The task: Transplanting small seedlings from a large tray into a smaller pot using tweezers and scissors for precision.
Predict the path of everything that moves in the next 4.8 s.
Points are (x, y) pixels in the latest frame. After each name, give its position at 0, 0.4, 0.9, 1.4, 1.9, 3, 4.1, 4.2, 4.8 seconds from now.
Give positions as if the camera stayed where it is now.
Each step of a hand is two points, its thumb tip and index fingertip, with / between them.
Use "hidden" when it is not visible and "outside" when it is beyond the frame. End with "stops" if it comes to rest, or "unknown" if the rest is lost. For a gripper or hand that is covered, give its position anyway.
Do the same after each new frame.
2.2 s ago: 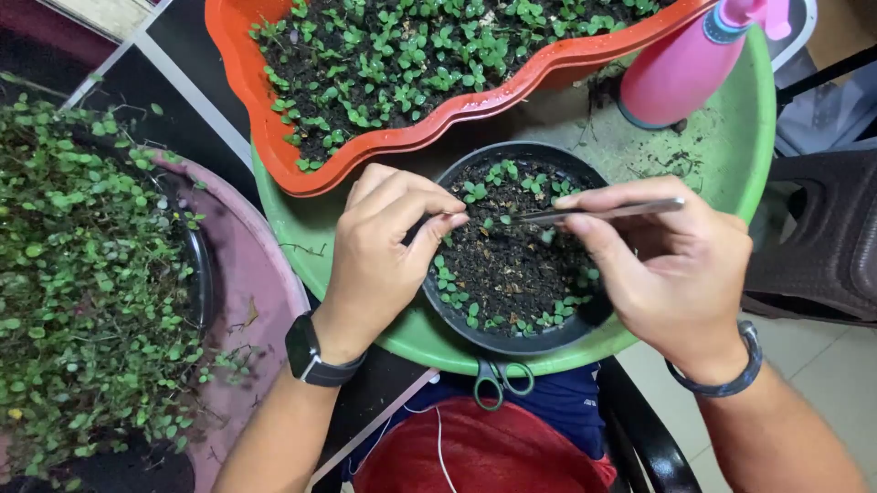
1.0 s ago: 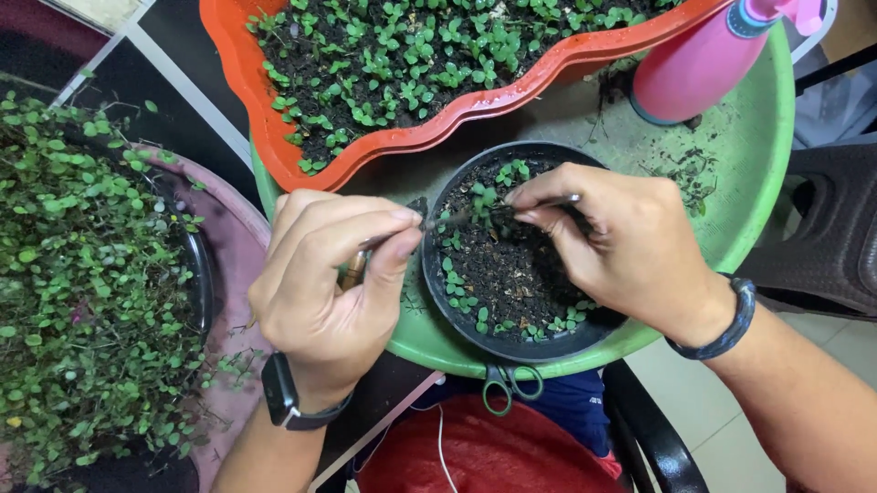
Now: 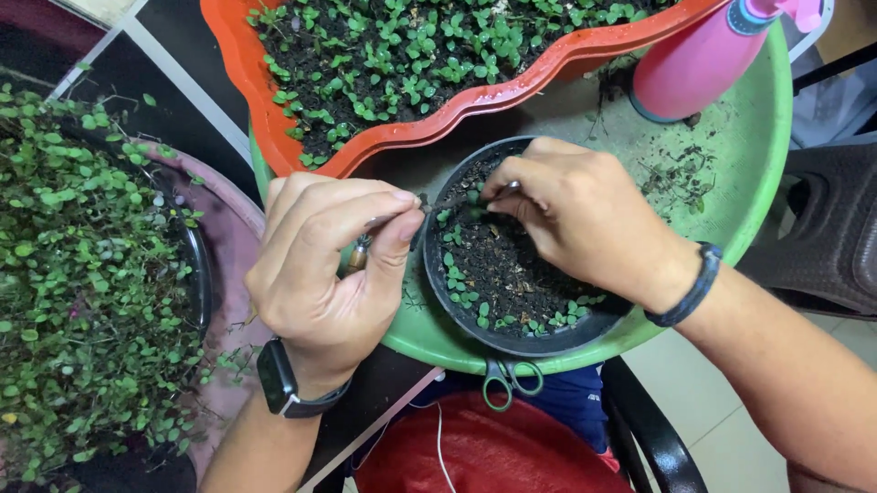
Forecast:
metal tweezers: (504, 190) (522, 192) (613, 182) (553, 177) (552, 176) (537, 187) (539, 174) (535, 175) (528, 181)
thin metal poking stick: (411, 210) (416, 217) (434, 212) (425, 210) (474, 243) (416, 245) (413, 256) (414, 264) (426, 232)
left hand: (411, 212)/(403, 205) (398, 227)/(391, 219) (422, 215)/(412, 211) (414, 215)/(406, 211) (480, 252)/(473, 244) (404, 255)/(397, 250) (406, 284)/(392, 271) (412, 287)/(398, 278) (417, 238)/(407, 234)
right hand: (505, 200)/(491, 199) (516, 200)/(505, 195) (607, 182)/(611, 180) (547, 176)/(550, 173) (550, 176)/(553, 173) (550, 183)/(547, 192) (537, 175)/(540, 169) (531, 173)/(534, 167) (523, 183)/(526, 171)

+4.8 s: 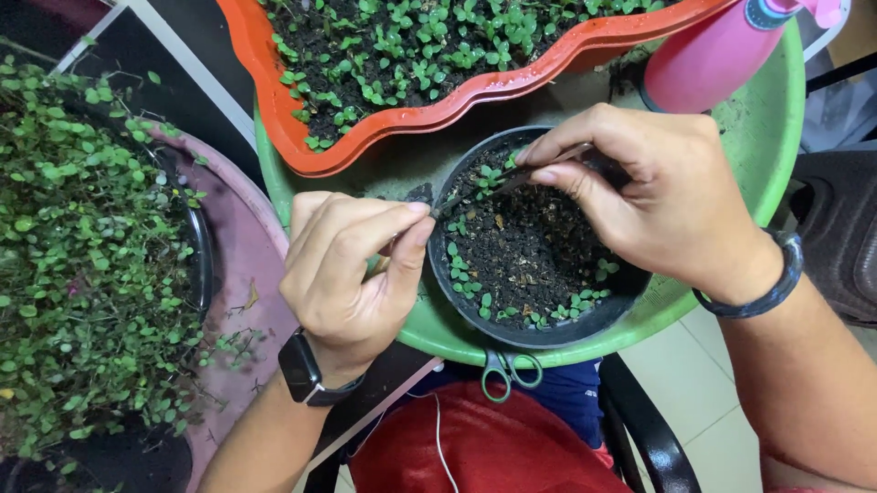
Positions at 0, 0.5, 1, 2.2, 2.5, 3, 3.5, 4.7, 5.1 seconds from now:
metal tweezers: (537, 168) (529, 169) (599, 203) (639, 268) (635, 263) (631, 261) (631, 261) (578, 231) (576, 215)
thin metal poking stick: (433, 216) (447, 233) (426, 240) (459, 221) hidden hidden hidden hidden (523, 223)
left hand: (424, 221)/(414, 217) (439, 242)/(444, 238) (404, 264)/(397, 250) (484, 217)/(474, 209) (472, 211)/(469, 205) (482, 209)/(479, 215) (493, 215)/(494, 215) (496, 219)/(493, 215) (498, 217)/(488, 220)
right hand: (532, 171)/(535, 159) (535, 162)/(530, 164) (615, 209)/(613, 191) (664, 268)/(687, 262) (663, 262)/(684, 260) (657, 261)/(683, 257) (656, 258)/(678, 254) (579, 231)/(580, 235) (598, 204)/(600, 207)

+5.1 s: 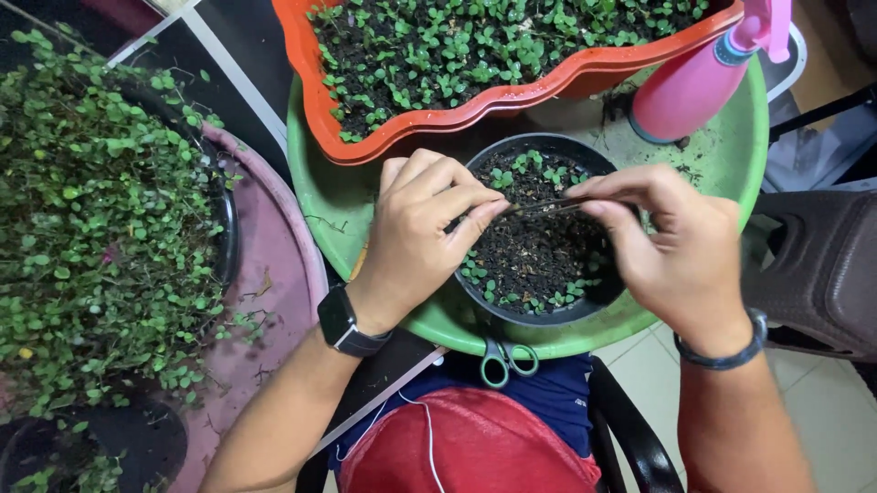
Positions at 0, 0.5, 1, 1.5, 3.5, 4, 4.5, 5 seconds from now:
metal tweezers: (573, 204) (626, 222) (788, 274) (621, 334) hidden hidden hidden hidden
green-handled scissors: (502, 352) (502, 352) (502, 352) (502, 352) hidden (370, 363) (368, 377) (359, 376)
left hand: (506, 201)/(497, 204) (508, 210)/(490, 211) (435, 245)/(414, 200) (408, 285)/(395, 270) outside outside (15, 395)/(23, 370) outside/(0, 384)
right hand: (591, 195)/(593, 197) (651, 218)/(669, 215) (819, 268)/(819, 292) (611, 336)/(629, 333) unknown

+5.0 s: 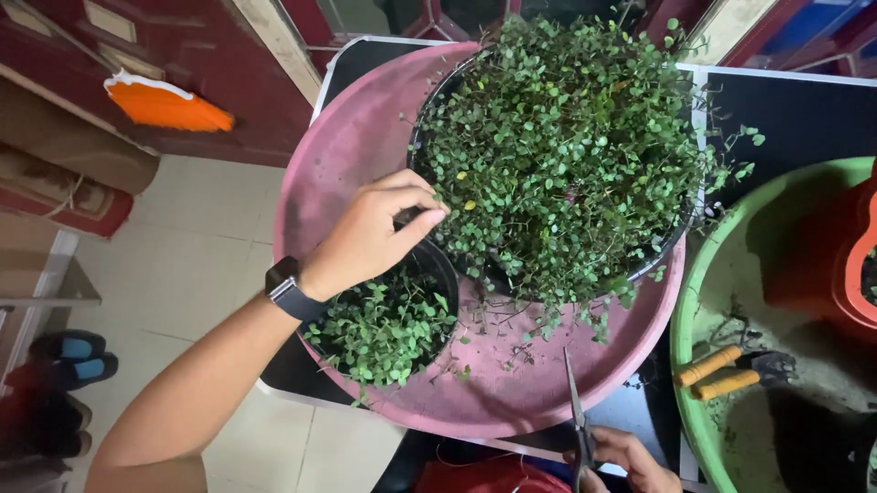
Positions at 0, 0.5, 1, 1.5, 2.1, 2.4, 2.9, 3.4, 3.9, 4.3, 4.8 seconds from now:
green-handled scissors: (581, 427) (584, 426) (578, 424) (581, 425) (576, 438) (564, 438) (553, 431) (559, 408) (524, 318) (514, 288) (531, 297)
small black pot of loose cuttings: (381, 304) (376, 300) (334, 213) (339, 187) stops
left hand: (444, 214)/(443, 217) (341, 258)/(345, 220) (309, 153)/(309, 171) (348, 280)/(342, 309) (433, 272)/(430, 252) (434, 295)/(439, 279) (423, 292)/(424, 277) (452, 234)/(446, 227) (422, 269)/(423, 263) (416, 267)/(416, 263) (415, 265)/(411, 268)
right hand: (579, 466)/(583, 431) (577, 461)/(585, 426) (572, 461)/(580, 427) (588, 466)/(585, 429) (571, 480)/(578, 446) (563, 481)/(568, 442) (554, 476)/(557, 436) (566, 455)/(571, 411) (556, 363)/(561, 316) (569, 317)/(544, 276) (580, 328)/(561, 284)

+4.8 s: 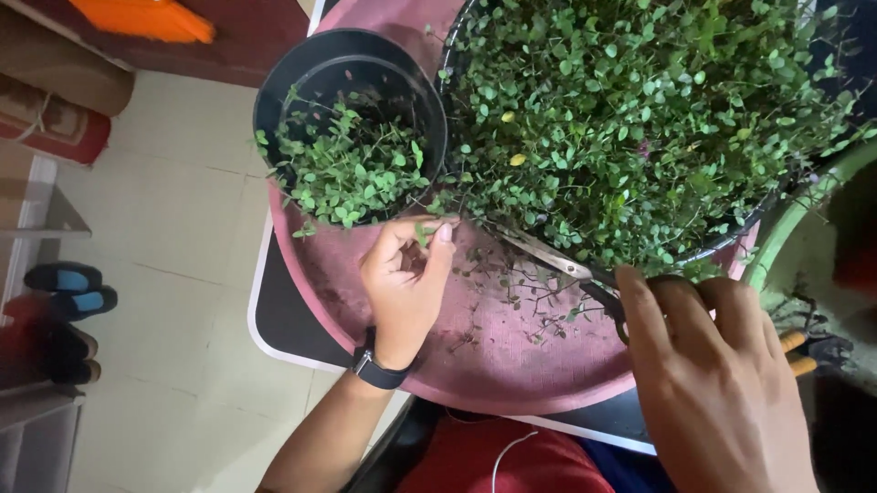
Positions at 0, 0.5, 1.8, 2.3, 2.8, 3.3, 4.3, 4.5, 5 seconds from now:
green-handled scissors: (586, 278) (571, 289) (765, 483) outside outside stops
small green plant cutting: (423, 234) (434, 255) (792, 413) outside outside outside outside outside outside
left hand: (445, 231)/(440, 235) (452, 245)/(443, 257) (712, 364)/(701, 359) outside outside outside outside outside outside
right hand: (645, 321)/(628, 268) (633, 330)/(614, 280) outside outside outside outside outside outside outside

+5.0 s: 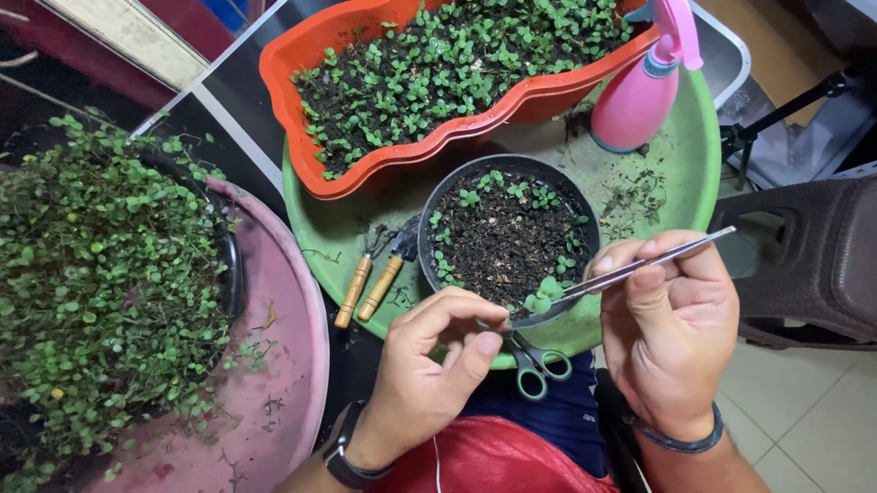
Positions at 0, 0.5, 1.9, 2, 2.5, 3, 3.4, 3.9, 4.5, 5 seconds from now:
metal tweezers: (641, 264) (626, 276) (538, 204) (530, 205) (503, 210) (484, 205) (500, 198) (507, 193) (507, 201) (686, 231)
thin metal poking stick: (528, 319) (530, 316) (438, 222) (429, 215) (409, 218) (413, 216) (411, 215) (417, 209) (411, 201) (404, 202)
small green plant cutting: (544, 294) (549, 291) (483, 213) (477, 213) (462, 222) (463, 232) (452, 230) stops
left hand: (498, 333)/(506, 320) (497, 331)/(493, 337) (433, 213)/(430, 218) (423, 211)/(420, 217) (400, 208)/(391, 211) (409, 207)/(403, 210) (406, 201)/(401, 204) (409, 197)/(407, 198) (403, 185)/(398, 186) (384, 185)/(385, 186)
right hand: (642, 272)/(645, 259) (633, 282)/(636, 265) (518, 206)/(524, 206) (511, 209)/(516, 208) (490, 215)/(495, 214) (474, 216)/(480, 214) (492, 203)/(502, 195) (492, 203)/(503, 195) (488, 213)/(505, 204) (677, 224)/(705, 225)

